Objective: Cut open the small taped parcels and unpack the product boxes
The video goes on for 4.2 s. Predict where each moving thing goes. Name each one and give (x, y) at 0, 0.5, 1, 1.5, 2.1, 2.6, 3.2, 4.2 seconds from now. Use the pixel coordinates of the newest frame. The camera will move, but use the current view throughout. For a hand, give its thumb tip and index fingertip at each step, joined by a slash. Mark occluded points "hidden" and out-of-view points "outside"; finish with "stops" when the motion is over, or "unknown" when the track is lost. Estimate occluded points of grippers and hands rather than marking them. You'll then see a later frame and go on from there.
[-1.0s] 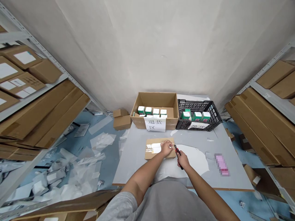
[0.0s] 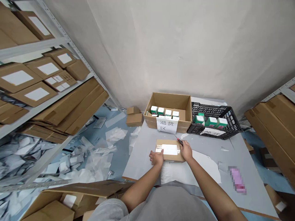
small taped cardboard parcel with white label: (170, 150) (166, 153) (168, 156) stops
red and black utility knife: (181, 143) (179, 152) (182, 141) (187, 153) (187, 160) (186, 160) (185, 157) (188, 157)
left hand: (161, 149)/(151, 150) (165, 144)/(154, 139) (170, 148)/(166, 138) (177, 154)/(177, 142) (178, 151)/(177, 142) stops
right hand: (181, 145)/(180, 141) (176, 150)/(176, 150) (177, 145)/(181, 141) (180, 155)/(184, 154) (184, 154)/(184, 156) (183, 153)/(182, 156) (183, 152)/(182, 155) (184, 152)/(185, 155)

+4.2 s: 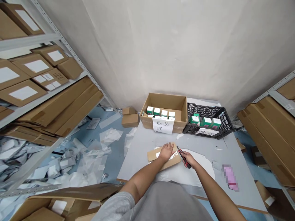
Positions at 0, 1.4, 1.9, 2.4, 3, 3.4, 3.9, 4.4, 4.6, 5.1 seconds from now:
red and black utility knife: (183, 157) (178, 163) (188, 156) (185, 153) (183, 151) (184, 150) (186, 164) (185, 166) (184, 169) (190, 167)
left hand: (175, 152)/(173, 144) (175, 150)/(174, 143) (175, 164)/(171, 145) (169, 167)/(175, 149) (175, 163)/(174, 151) (179, 161)/(176, 154) (178, 157)/(177, 154) stops
right hand: (180, 152)/(181, 155) (176, 154)/(175, 157) (184, 152)/(186, 155) (178, 153)/(181, 152) (176, 149)/(181, 150) (177, 149)/(181, 150) (185, 161)/(184, 162) (183, 161)/(182, 163) (182, 164)/(181, 165) (189, 163)/(187, 165)

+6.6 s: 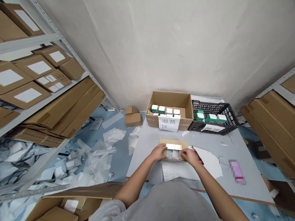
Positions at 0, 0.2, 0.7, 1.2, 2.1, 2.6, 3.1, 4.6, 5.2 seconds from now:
left hand: (166, 158)/(168, 151) (164, 158)/(167, 147) (165, 157)/(165, 146) (163, 150)/(162, 142) (164, 164)/(160, 145) (161, 150)/(162, 142) (161, 144)/(163, 137) (168, 152)/(168, 146) (167, 162)/(170, 153)
right hand: (183, 153)/(183, 156) (183, 156)/(183, 160) (180, 159)/(180, 144) (185, 150)/(185, 138) (184, 164)/(188, 148) (185, 149)/(186, 141) (185, 149)/(183, 140) (176, 156)/(174, 153) (173, 161)/(169, 154)

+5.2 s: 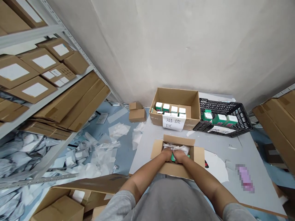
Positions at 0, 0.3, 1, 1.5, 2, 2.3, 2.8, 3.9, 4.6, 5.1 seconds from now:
green and white product box: (173, 157) (174, 153) (181, 147) (180, 147) (181, 146) (182, 148) (188, 140) (191, 116) (189, 120) (190, 119)
left hand: (170, 162)/(173, 153) (171, 157)/(174, 148) (181, 156)/(177, 140) (182, 153)/(178, 142) (181, 153)/(179, 140) (181, 155)/(179, 142) (185, 146)/(186, 133) (187, 119)/(189, 113) (187, 123)/(186, 118) (184, 116)/(186, 115)
right hand: (176, 161)/(172, 154) (177, 159)/(173, 149) (181, 151)/(184, 143) (180, 152)/(183, 139) (181, 151)/(184, 140) (183, 154)/(184, 141) (191, 146)/(192, 133) (194, 118)/(192, 113) (191, 119)/(190, 119) (194, 117)/(191, 118)

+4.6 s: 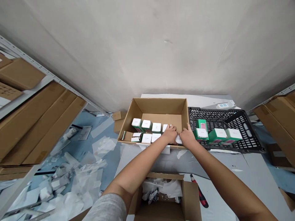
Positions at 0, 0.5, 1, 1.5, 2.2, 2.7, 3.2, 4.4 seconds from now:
small taped cardboard parcel with white label: (164, 198) (164, 198) (163, 202) (164, 195) (167, 206) (219, 216) outside hidden
left hand: (177, 144)/(175, 136) (171, 139)/(174, 136) (141, 196)/(139, 181) (141, 192)/(145, 187) outside/(146, 182) (208, 204)/(201, 182) (236, 204)/(242, 186) outside
right hand: (181, 140)/(180, 138) (184, 138)/(181, 140) (184, 198)/(182, 181) (184, 195)/(183, 186) outside/(192, 212) outside outside outside

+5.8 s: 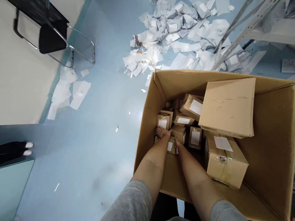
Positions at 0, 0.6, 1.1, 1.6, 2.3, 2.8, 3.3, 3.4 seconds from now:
small cardboard parcel with yellow tape and white label: (163, 122) (163, 121) (165, 117) (165, 117) (164, 138) outside hidden hidden
small plain brown cardboard parcel: (178, 133) (178, 133) (180, 134) (183, 125) (187, 143) (275, 218) outside outside
left hand: (170, 131)/(158, 125) (169, 127)/(160, 118) (167, 121)/(161, 113) (172, 126)/(159, 116) (166, 149)/(151, 130) (225, 215)/(227, 175) unknown

